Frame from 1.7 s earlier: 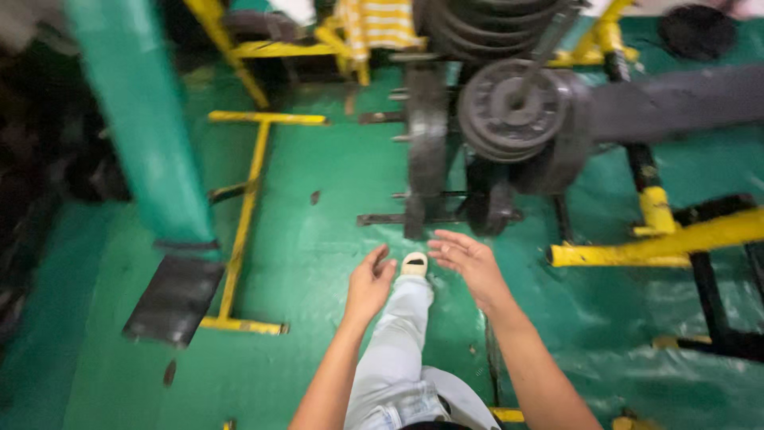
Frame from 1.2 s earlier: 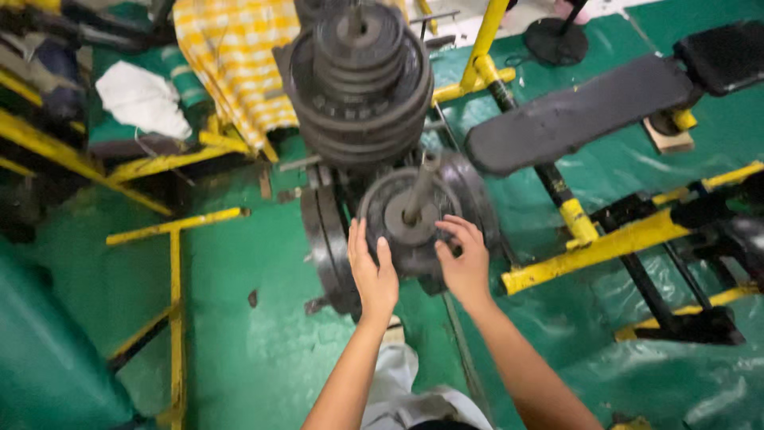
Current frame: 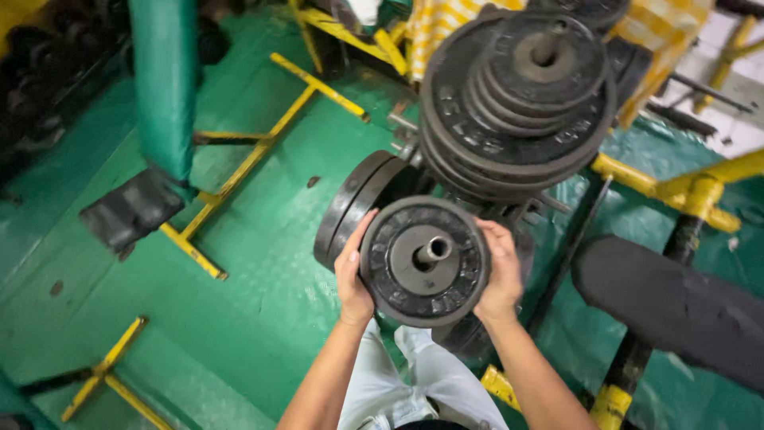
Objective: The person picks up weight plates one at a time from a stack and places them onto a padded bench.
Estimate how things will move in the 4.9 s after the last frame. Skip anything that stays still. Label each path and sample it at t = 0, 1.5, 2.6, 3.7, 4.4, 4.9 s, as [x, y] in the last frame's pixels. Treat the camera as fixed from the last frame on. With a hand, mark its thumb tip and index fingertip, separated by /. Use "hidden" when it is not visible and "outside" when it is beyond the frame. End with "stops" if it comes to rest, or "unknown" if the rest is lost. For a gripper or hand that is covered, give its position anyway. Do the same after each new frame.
black weight plate with raised lettering: [424, 262] outside outside outside outside outside
left hand: [354, 252]/[372, 214] outside outside outside outside outside
right hand: [503, 245]/[482, 221] outside outside outside outside outside

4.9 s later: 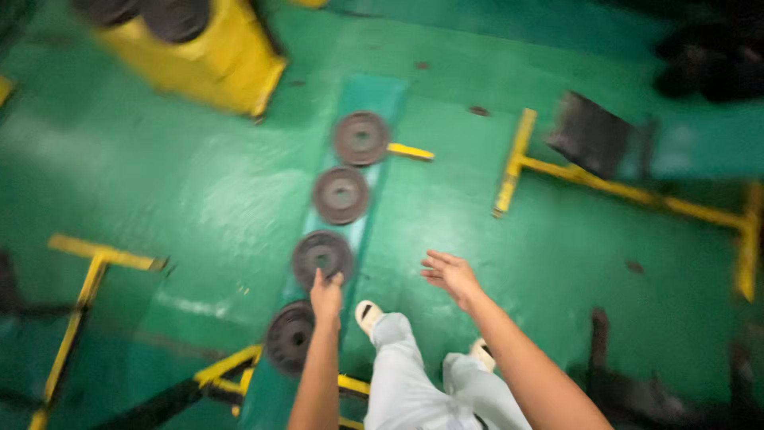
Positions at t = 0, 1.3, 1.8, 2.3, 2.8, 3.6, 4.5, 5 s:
left hand: [338, 274]/[317, 267] outside outside outside outside outside outside outside
right hand: [432, 259]/[427, 252] outside outside outside outside outside outside outside

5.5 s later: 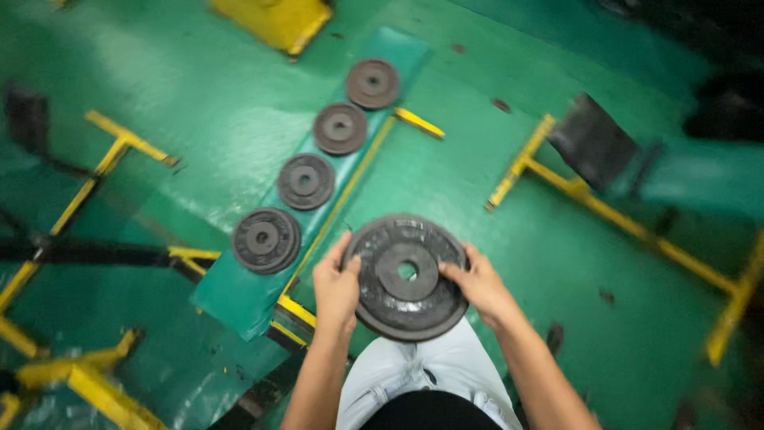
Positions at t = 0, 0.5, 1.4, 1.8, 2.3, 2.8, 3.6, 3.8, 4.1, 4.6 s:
glossy black weight plate: [408, 275] [380, 237] [303, 173] [297, 165] [294, 160] [295, 158] [273, 154] stops
left hand: [359, 255]/[350, 230] [337, 244]/[329, 237] [281, 183]/[274, 178] [276, 175]/[270, 167] [275, 170]/[269, 162] [276, 172]/[269, 165] [287, 176]/[276, 163] [314, 166]/[307, 149] [383, 154]/[382, 136] [515, 199]/[525, 189]
right hand: [441, 261]/[443, 241] [406, 212]/[411, 208] [331, 172]/[336, 173] [327, 169]/[332, 168] [327, 169]/[332, 169] [326, 161]/[332, 160] [352, 183]/[366, 176] [381, 192]/[396, 184] [432, 217]/[451, 212] [536, 322]/[564, 320]

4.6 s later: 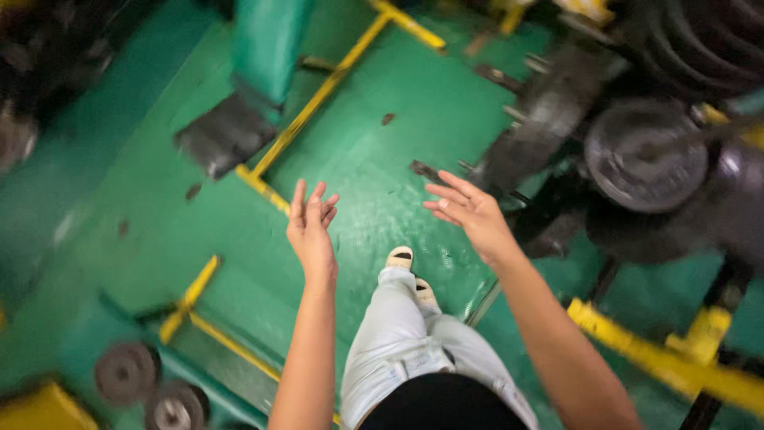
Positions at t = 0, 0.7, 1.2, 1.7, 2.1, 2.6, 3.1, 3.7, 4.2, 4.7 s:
glossy black weight plate: [645, 155] [645, 155] [587, 150] [581, 147] [681, 86] [760, 35] [588, 137] [445, 315] [373, 365] [341, 401]
left hand: [314, 201]/[304, 186] [580, 149]/[584, 148] [586, 125]/[583, 134] [591, 118]/[580, 128] [735, 47]/[713, 48] outside [644, 146]/[597, 134] [441, 376]/[424, 367] outside outside
right hand: [443, 203]/[441, 175] [693, 148]/[684, 139] [672, 94]/[679, 84] [659, 83]/[653, 100] outside outside [692, 58]/[668, 57] [458, 285]/[440, 270] [356, 353]/[342, 342] [304, 403]/[301, 394]

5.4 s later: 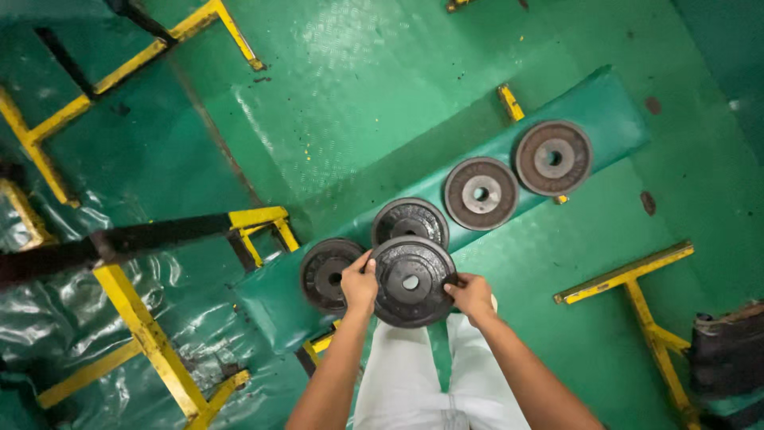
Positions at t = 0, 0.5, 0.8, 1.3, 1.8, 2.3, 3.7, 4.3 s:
glossy black weight plate: [411, 282] [404, 226] [403, 218] [402, 217] [422, 236] stops
left hand: [373, 259]/[370, 251] [371, 216]/[367, 210] [370, 211]/[366, 204] [368, 210]/[363, 204] [375, 218]/[364, 204] [398, 238]/[390, 213] outside outside
right hand: [446, 286]/[449, 279] [437, 241]/[444, 234] [435, 234]/[444, 225] [441, 230]/[442, 226] [450, 246]/[455, 236] [489, 321]/[493, 308] outside outside

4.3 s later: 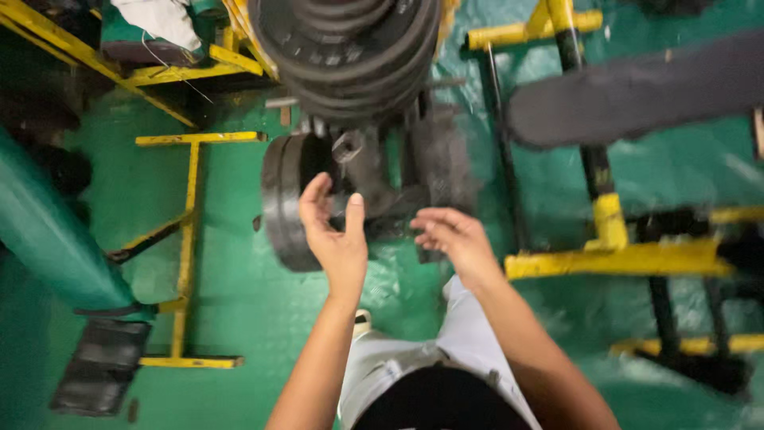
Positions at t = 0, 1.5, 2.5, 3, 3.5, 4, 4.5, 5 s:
small black plate with pale hub: hidden outside [392, 37] [392, 33] outside [357, 95] [358, 100] [367, 103]
left hand: [353, 200]/[332, 186] [411, 180]/[374, 202] [434, 99]/[336, 78] [431, 96]/[335, 68] outside [338, 130]/[329, 120] [340, 137]/[333, 121] [348, 141]/[342, 124]
right hand: [431, 224]/[422, 215] [452, 49]/outside [440, 72]/outside [441, 67]/outside [443, 8]/outside [377, 44]/[364, 18] [363, 40]/[356, 33] [344, 30]/[326, 19]

